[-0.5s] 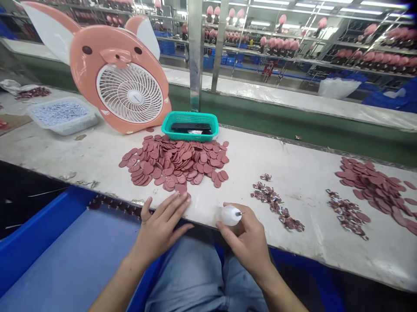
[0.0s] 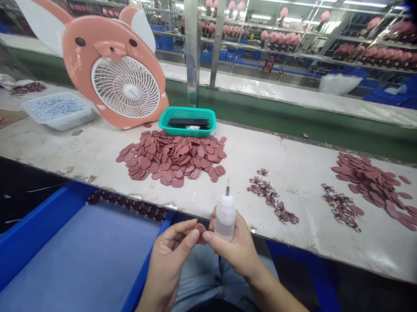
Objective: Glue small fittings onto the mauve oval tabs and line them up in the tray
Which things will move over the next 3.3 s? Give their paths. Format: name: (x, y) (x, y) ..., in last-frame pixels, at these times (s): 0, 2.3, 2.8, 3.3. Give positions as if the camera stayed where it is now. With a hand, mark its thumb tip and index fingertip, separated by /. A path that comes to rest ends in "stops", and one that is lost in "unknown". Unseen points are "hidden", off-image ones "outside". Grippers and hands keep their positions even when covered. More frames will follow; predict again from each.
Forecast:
translucent glue bottle with needle tip: (225, 218) (255, 275) (256, 274) (261, 273)
mauve oval tab: (200, 233) (189, 252) stops
left hand: (197, 233)/(194, 225) (183, 254)/(191, 235) (181, 256)/(190, 237) (181, 257)/(189, 236)
right hand: (204, 234)/(214, 224) (251, 292)/(241, 253) (260, 284)/(247, 249) (266, 285)/(252, 246)

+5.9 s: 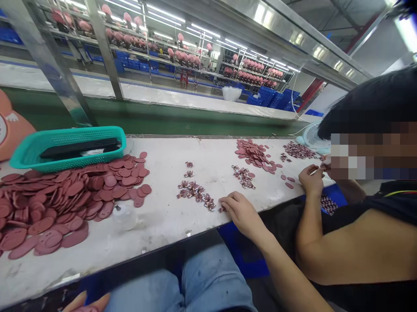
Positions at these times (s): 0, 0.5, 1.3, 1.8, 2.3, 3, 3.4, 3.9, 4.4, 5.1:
mauve oval tab: hidden (130, 306) outside outside outside outside outside outside outside outside
small brown and white fitting: (222, 209) (222, 213) outside outside outside outside outside outside outside outside
right hand: (225, 204)/(217, 202) (222, 217)/(217, 213) outside outside outside outside outside outside outside (105, 310)/outside

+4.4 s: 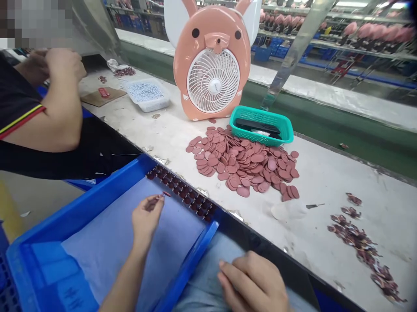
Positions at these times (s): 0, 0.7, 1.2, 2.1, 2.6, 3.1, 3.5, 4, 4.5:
translucent glue bottle with needle tip: (289, 211) (289, 211) (289, 211) (290, 240) (305, 272) outside outside outside outside
mauve oval tab: (166, 195) (148, 179) hidden hidden hidden hidden hidden hidden hidden
mauve oval tab: hidden hidden hidden (242, 225) (270, 290) (283, 283) (288, 287) (289, 291) (287, 291)
small brown and white fitting: (158, 198) (150, 176) hidden hidden hidden hidden hidden hidden hidden
left hand: (163, 197)/(161, 198) (154, 179)/(150, 178) (196, 182)/(196, 169) (249, 227)/(242, 225) (269, 290)/(267, 269) (286, 283)/(274, 260) (296, 293)/(278, 266) (298, 297)/(279, 268) (297, 296)/(278, 270)
right hand: (225, 269)/(223, 266) (259, 256)/(256, 255) (285, 221)/(305, 204) (269, 242)/(275, 232) (302, 277)/(299, 245) outside outside outside outside

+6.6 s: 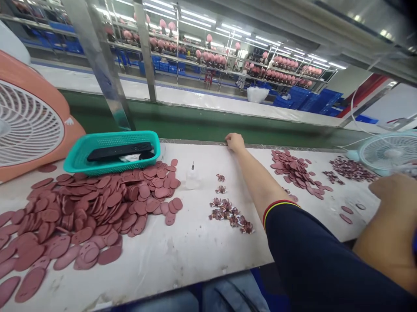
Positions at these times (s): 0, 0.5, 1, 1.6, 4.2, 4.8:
small brown and white fitting: (248, 228) (248, 228) (256, 273) outside outside outside
small brown and white fitting: (227, 141) (238, 199) stops
right hand: (222, 140)/(224, 137) (247, 241)/(244, 220) (267, 289)/(253, 272) outside outside outside

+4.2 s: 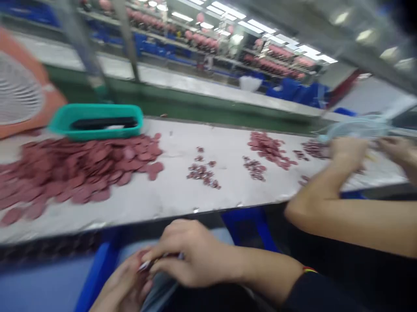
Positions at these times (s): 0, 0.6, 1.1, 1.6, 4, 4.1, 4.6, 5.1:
translucent glue bottle with needle tip: (171, 145) (171, 145) (171, 145) (171, 145) (171, 145) (171, 145) (169, 145) (152, 225)
mauve oval tab: hidden (128, 271) (118, 277) (100, 277) hidden hidden hidden hidden
mauve oval tab: hidden hidden hidden hidden hidden hidden (101, 216) (129, 244)
small brown and white fitting: (146, 265) (133, 272) (122, 281) (103, 282) hidden hidden hidden hidden
right hand: (146, 272)/(141, 268) (138, 272)/(121, 280) (121, 295)/(105, 266) (108, 283)/(91, 284) unknown

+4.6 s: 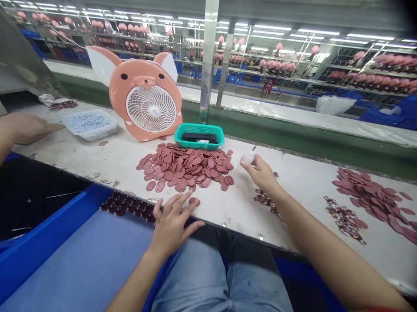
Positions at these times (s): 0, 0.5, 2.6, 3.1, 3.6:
translucent glue bottle with needle tip: (248, 161) (236, 229) (283, 279) (280, 271) hidden
mauve oval tab: (194, 202) (218, 235) (217, 250) stops
left hand: (199, 216)/(200, 203) (219, 235)/(217, 236) (221, 255)/(216, 242) stops
right hand: (242, 161)/(243, 160) (220, 241)/(227, 223) (269, 291)/(255, 256) (280, 281)/(267, 251) unknown

